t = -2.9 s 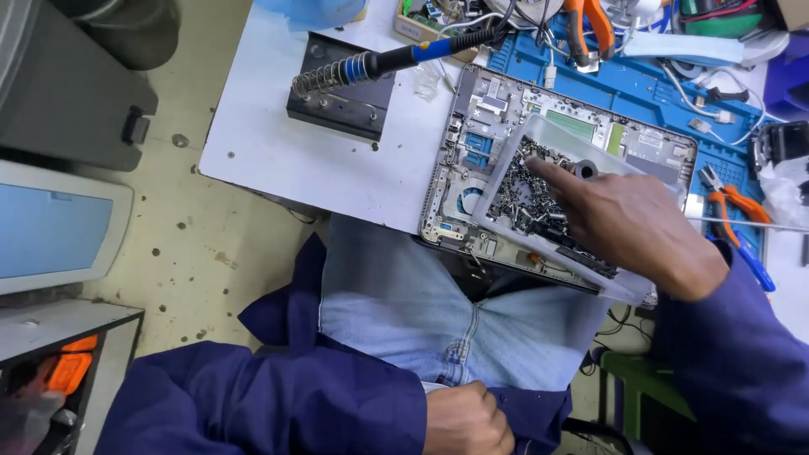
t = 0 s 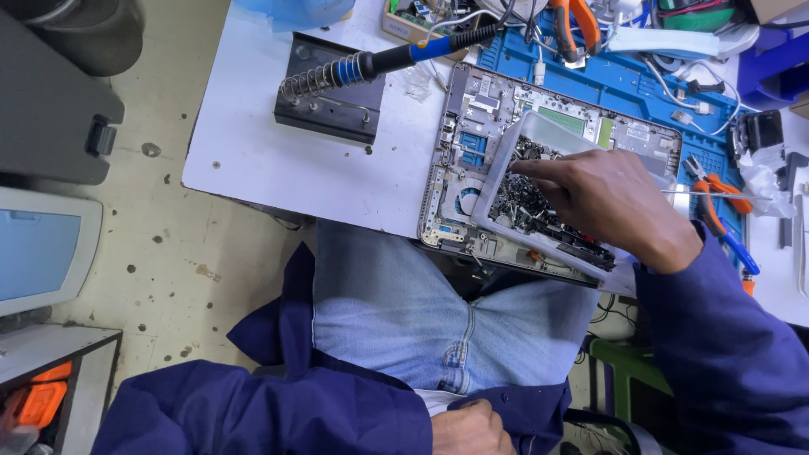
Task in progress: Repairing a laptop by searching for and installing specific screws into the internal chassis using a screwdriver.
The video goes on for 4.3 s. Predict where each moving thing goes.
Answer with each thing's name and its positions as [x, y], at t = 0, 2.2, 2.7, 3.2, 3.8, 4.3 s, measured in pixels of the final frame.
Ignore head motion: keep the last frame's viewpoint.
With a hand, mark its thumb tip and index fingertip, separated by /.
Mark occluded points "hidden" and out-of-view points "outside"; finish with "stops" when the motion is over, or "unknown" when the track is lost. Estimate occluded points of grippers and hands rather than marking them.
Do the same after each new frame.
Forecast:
red-handled screwdriver: [693, 193] [668, 185] [660, 182] [644, 259] [620, 366] [625, 362]
right hand: [546, 184]/[515, 160] [529, 173]/[522, 160] [528, 172]/[536, 161] [575, 201]/[588, 186] [584, 411]/[594, 418] [577, 396]/[598, 402]

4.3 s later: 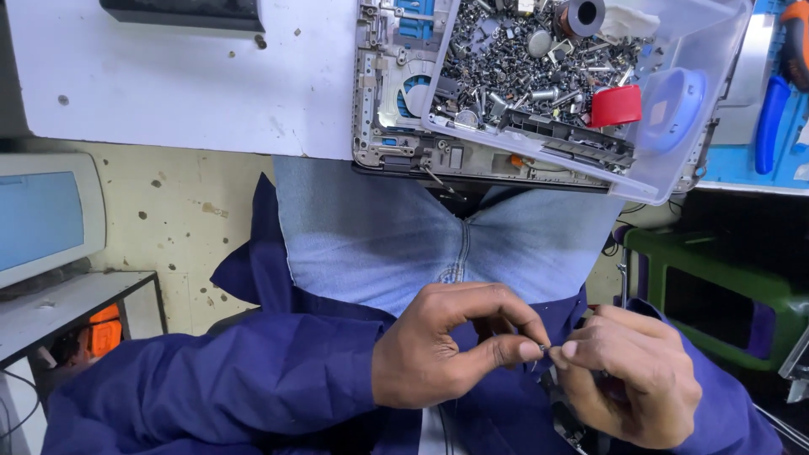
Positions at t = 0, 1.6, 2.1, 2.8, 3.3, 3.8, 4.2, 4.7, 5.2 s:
clear plastic tub of screws: [582, 82] outside outside hidden hidden hidden hidden hidden hidden
red-handled screwdriver: [623, 297] hidden hidden [623, 270] hidden hidden hidden hidden hidden
tiny screw: [546, 350] hidden hidden [492, 289] [508, 279] [529, 249] [521, 240] [515, 222] [411, 144]
left hand: [543, 349]/[543, 344] [410, 222]/[425, 226] [397, 229]/[415, 234] [483, 291]/[484, 288] [449, 231]/[436, 179] [400, 181]/[372, 97] [371, 156]/[397, 145] [378, 144]/[389, 141] [364, 124]/[368, 140]
right hand: [555, 341]/[580, 350] outside [716, 119]/[738, 106] [526, 306]/[499, 290] [517, 292]/[517, 278] [534, 258]/[537, 251] [528, 247]/[528, 237] [519, 228]/[520, 215] [425, 161]/[426, 151]

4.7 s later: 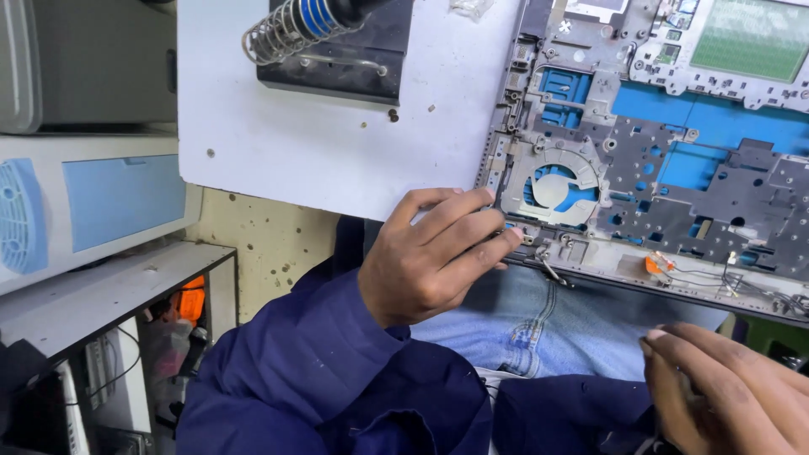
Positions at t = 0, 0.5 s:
tiny screw: [643, 340] [537, 238]
left hand: [505, 240]/[516, 236] [494, 219]/[494, 233]
right hand: [648, 347]/[652, 335] [553, 263]/[554, 249]

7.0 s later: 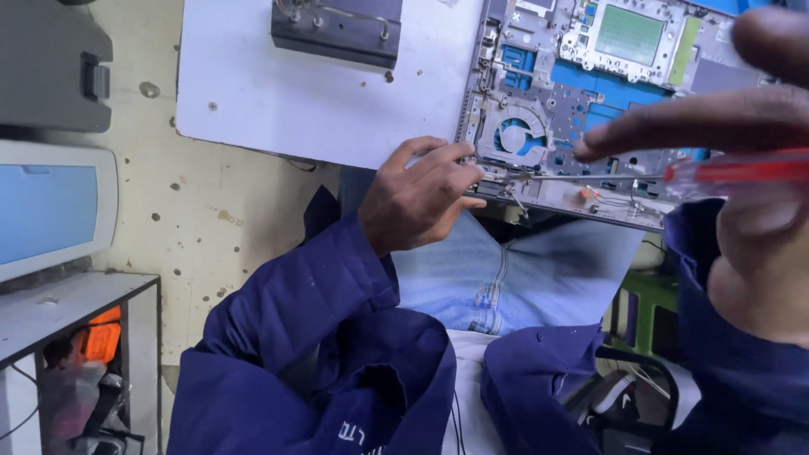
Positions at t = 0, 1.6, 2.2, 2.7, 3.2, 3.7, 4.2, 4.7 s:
red-handled screwdriver: [670, 177] [680, 339] [716, 334] [712, 288] [692, 280] [693, 282] [686, 282] [682, 276]
left hand: [484, 191]/[477, 177] [472, 186]/[494, 173] [520, 197]/[531, 192] [515, 192]/[527, 189] [507, 195]/[528, 190] [485, 201]/[525, 187] [471, 195]/[519, 180] [359, 108]/[375, 85]
right hand: [695, 210]/[623, 150] [669, 326]/[668, 300] [681, 307]/[680, 286] [700, 268]/[707, 224] [673, 265]/[702, 220] [678, 268]/[706, 221] [672, 267]/[687, 223] [669, 252]/[676, 222]

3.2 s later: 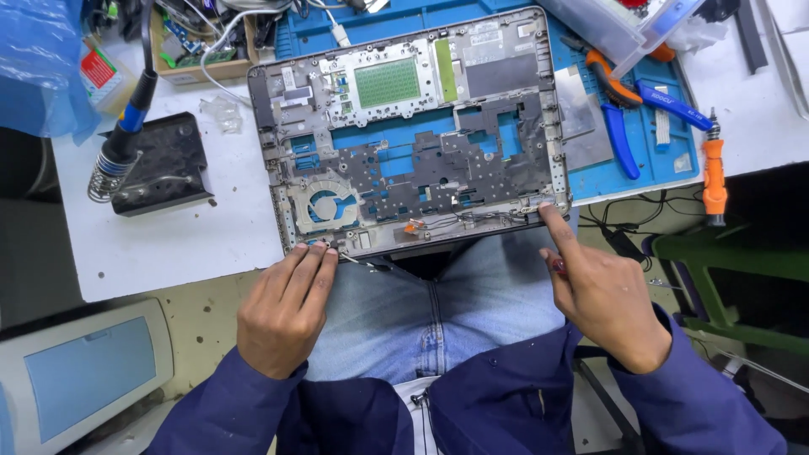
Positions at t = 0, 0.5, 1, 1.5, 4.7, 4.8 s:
red-handled screwdriver: [565, 267] [570, 268] [581, 266] [593, 257] hidden hidden
left hand: [317, 264]/[333, 252] [297, 276]/[321, 253] [279, 277]/[308, 252] [188, 240]/[187, 221] [214, 221]/[216, 209] [208, 221]/[210, 213]
right hand: [547, 257]/[544, 206] [555, 258]/[549, 206] [564, 255]/[554, 208] [571, 237]/[562, 206] unknown

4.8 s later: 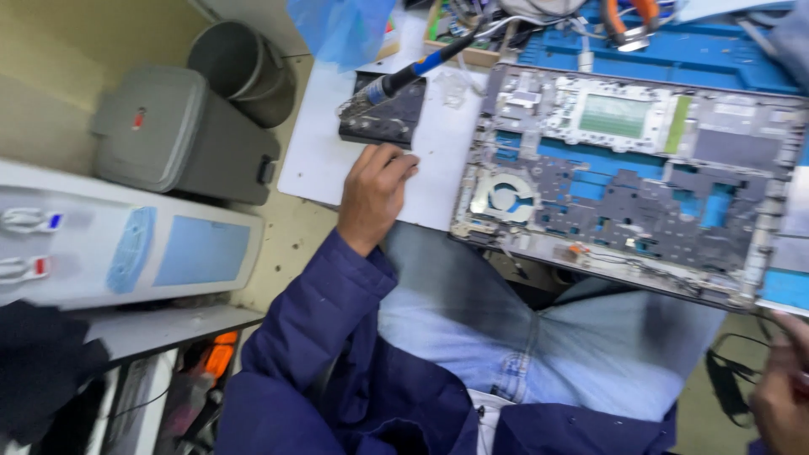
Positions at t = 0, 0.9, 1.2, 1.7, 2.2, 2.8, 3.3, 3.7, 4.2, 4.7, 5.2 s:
clear plastic tub of screws: hidden outside outside [699, 229] [642, 234] [645, 242] [646, 242] [644, 247] [643, 250] [641, 254] [637, 260]
red-handled screwdriver: hidden outside outside [783, 394] [713, 375] [712, 380] [716, 386] [715, 391] [714, 394] [714, 398] [716, 409]
left hand: [409, 165]/[415, 159] [405, 162]/[410, 158] [402, 158]/[403, 158] [401, 159]/[402, 165] [436, 180]/[444, 183] [585, 198]/[620, 210] [578, 204]/[596, 204] [569, 202]/[589, 203] [564, 201]/[579, 204] [568, 204]/[589, 207] [552, 197]/[576, 202]

